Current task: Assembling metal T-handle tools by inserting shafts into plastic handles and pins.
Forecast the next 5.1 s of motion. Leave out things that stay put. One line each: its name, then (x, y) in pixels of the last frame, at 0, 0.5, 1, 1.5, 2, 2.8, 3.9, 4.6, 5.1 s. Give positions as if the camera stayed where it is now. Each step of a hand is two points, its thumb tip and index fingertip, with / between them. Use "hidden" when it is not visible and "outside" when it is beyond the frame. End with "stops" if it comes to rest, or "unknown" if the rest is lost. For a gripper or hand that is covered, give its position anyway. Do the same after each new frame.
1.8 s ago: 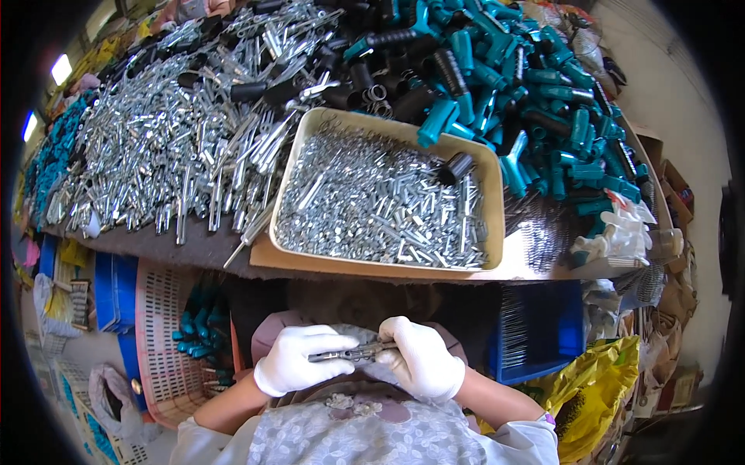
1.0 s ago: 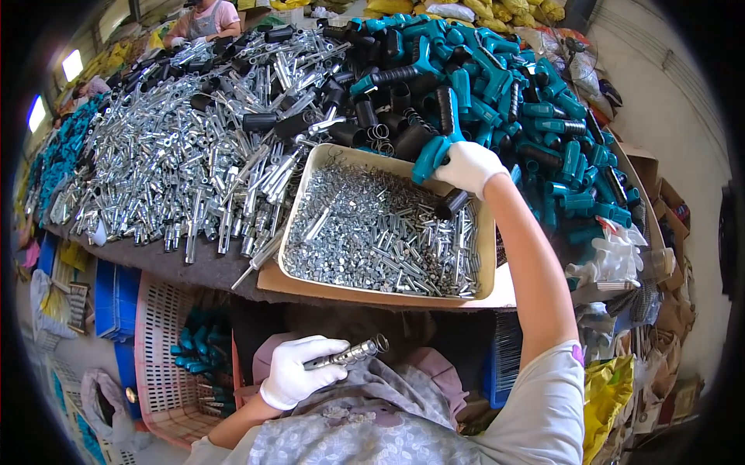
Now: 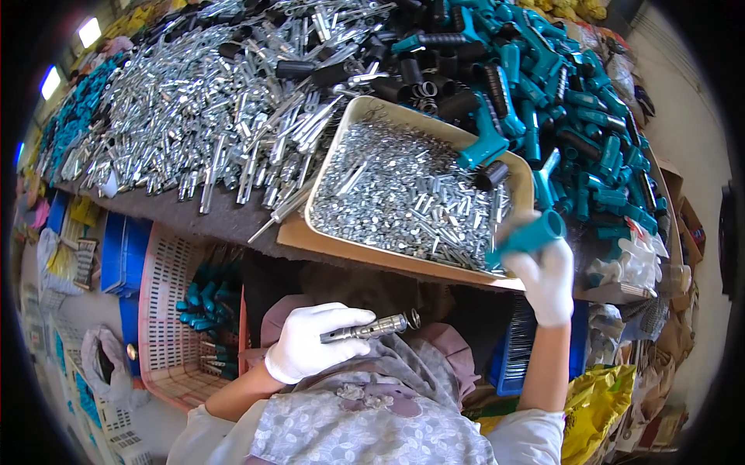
slotted metal shaft assembly: (367, 330) (366, 353) hidden hidden hidden hidden hidden hidden hidden
teal plastic tube: (530, 237) (422, 351) (386, 361) (395, 337) (372, 329) (367, 338) (360, 308) (363, 326) (359, 326)
left hand: (365, 348)/(367, 316) (369, 371)/(377, 339) (379, 384)/(395, 345) (382, 359)/(389, 322) (360, 352)/(361, 318) (365, 353)/(365, 328) (345, 332)/(346, 294) (350, 338)/(365, 278) (352, 344)/(361, 282)
right hand: (506, 252)/(509, 228) (428, 372)/(421, 334) (394, 367)/(390, 333) (433, 227)/(432, 223) (403, 292)/(400, 283) (389, 340)/(392, 330) (417, 204)/(418, 203) (375, 343)/(368, 306) (375, 338)/(370, 309)

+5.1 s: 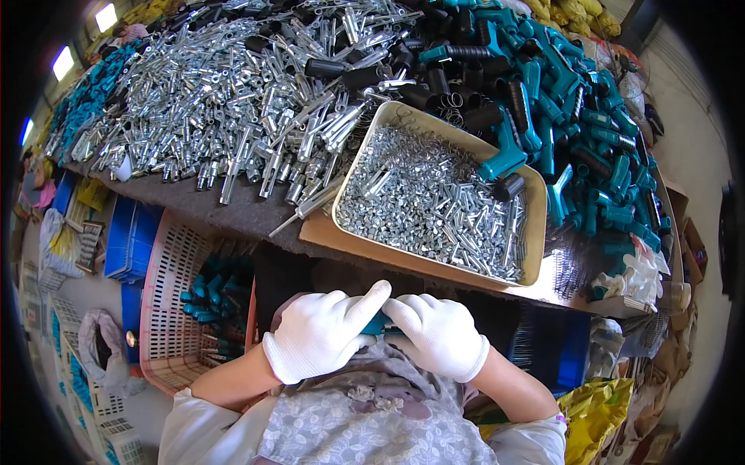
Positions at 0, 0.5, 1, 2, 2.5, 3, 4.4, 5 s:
teal plastic tube: (377, 324) (380, 303) (380, 283) (395, 290) (401, 293) (396, 287) (440, 335) (409, 321)
black plastic sleeve: (508, 187) (508, 187) (508, 187) (508, 187) (505, 191) (489, 224) (452, 331) (435, 316)
long dark coil spring: hidden hidden hidden hidden hidden hidden (564, 264) (524, 275)
left hand: (368, 342)/(384, 281) (368, 333)/(370, 290) (366, 317)/(362, 278) (377, 320)/(382, 285) (378, 307)/(399, 287) (379, 300)/(394, 284) (442, 359)/(449, 318) (424, 346)/(430, 296)
right hand: (391, 338)/(389, 308) (399, 268)/(401, 257) (390, 227)/(398, 220) (385, 304)/(399, 275) (517, 183)/(526, 183) (489, 225)/(507, 195) (551, 265)/(560, 268) (456, 304)/(458, 294)

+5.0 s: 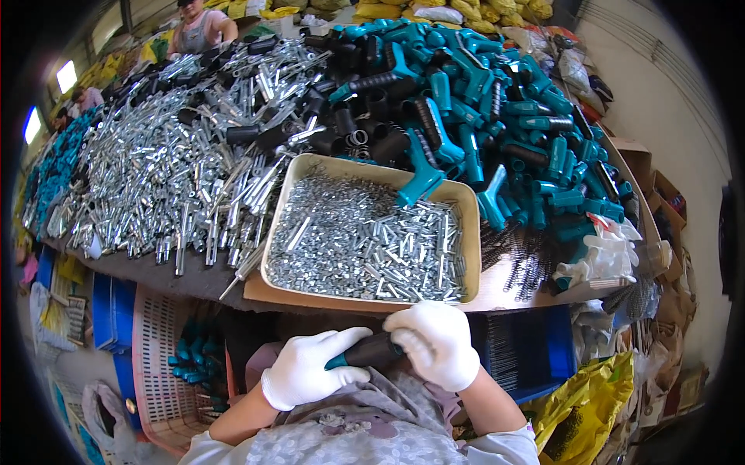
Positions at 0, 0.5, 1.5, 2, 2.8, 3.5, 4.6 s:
teal plastic tube: (347, 358) (338, 346) (321, 360) (298, 384) (297, 406) hidden hidden
black plastic sleeve: (372, 350) (351, 340) (344, 349) (318, 384) (319, 406) (256, 351) hidden
teal angled handle: (421, 179) (422, 178) (406, 304) (398, 345) (400, 391) (313, 320) (321, 384)
long dark coil spring: (467, 289) (387, 322) hidden hidden hidden hidden hidden
left hand: (370, 379)/(367, 331) (350, 367)/(346, 325) (345, 376)/(339, 338) (310, 402)/(321, 371) (308, 417)/(306, 388) (281, 361)/(272, 340) (273, 361)/(268, 349)
right hand: (386, 336)/(386, 326) (408, 167)/(433, 140) (421, 308)/(402, 273) (379, 380)/(349, 377) (433, 326)/(383, 311) (341, 379)/(324, 359) (288, 384)/(293, 358)

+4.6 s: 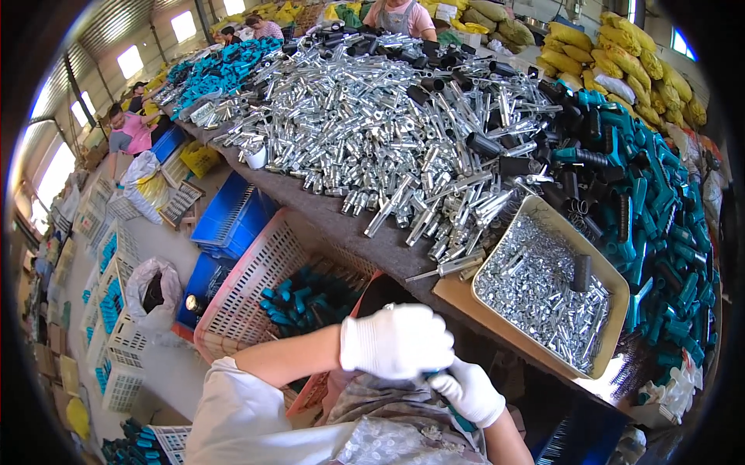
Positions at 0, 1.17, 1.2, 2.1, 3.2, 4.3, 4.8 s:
slotted metal shaft assembly: hidden (446, 349) (447, 352) (461, 365) (465, 391) (463, 406) (463, 395)
teal plastic tube: hidden (469, 380) (468, 383) hidden (489, 405) (484, 413) (489, 405)
teal angled handle: (448, 395) (522, 410) (526, 412) (548, 420) (538, 412) hidden hidden
left hand: (430, 359)/(434, 347) (433, 332)/(439, 328) (435, 335)/(441, 331) (454, 352)/(450, 347) (451, 384)/(461, 381) (444, 412)/(462, 400) (449, 392)/(457, 381)
right hand: (428, 384)/(434, 361) (451, 382)/(465, 349) (453, 384)/(467, 352) (466, 386)/(484, 365) (463, 409)/(468, 384) (460, 423)/(451, 409) (464, 410)/(463, 395)

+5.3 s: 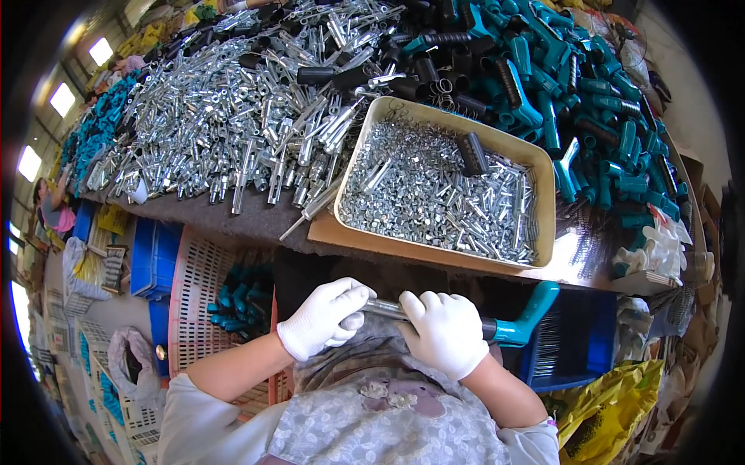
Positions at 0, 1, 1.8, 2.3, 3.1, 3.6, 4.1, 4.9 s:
slotted metal shaft assembly: (383, 308) (388, 321) (390, 317) (400, 329) hidden hidden hidden hidden
teal plastic tube: (425, 334) (427, 332) (433, 330) (434, 333) (416, 299) hidden hidden hidden
black plastic sleeve: (488, 329) hidden hidden hidden (393, 312) hidden hidden hidden
teal angled handle: (525, 322) (495, 328) (499, 326) (486, 323) (354, 327) (391, 325) (411, 310) hidden
left hand: (365, 294)/(373, 300) (369, 330)/(374, 308) (370, 328)/(379, 309) (371, 343)/(384, 331) (358, 339)/(369, 309) (386, 345)/(389, 320) (415, 329)/(412, 309) (407, 323)/(400, 315)
right hand: (401, 325)/(410, 308) (400, 347)/(398, 320) unknown

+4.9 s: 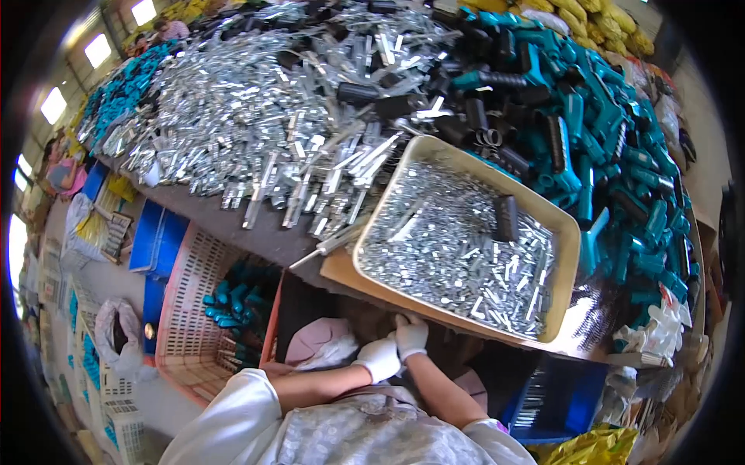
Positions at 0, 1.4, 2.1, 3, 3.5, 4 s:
metal rod with thick end: (256, 203) (256, 203) (264, 187) (267, 230) (261, 234) (249, 231)
left hand: (402, 357)/(397, 347) (267, 367)/(267, 366) (273, 205)/(266, 177) (271, 237)/(276, 205) (268, 246)/(270, 211) (259, 244)/(264, 211)
right hand: (398, 313)/(399, 315) (394, 352)/(387, 346) (418, 129)/(413, 123) (353, 80)/(356, 79) (390, 76)/(397, 68) (430, 46)/(443, 42)

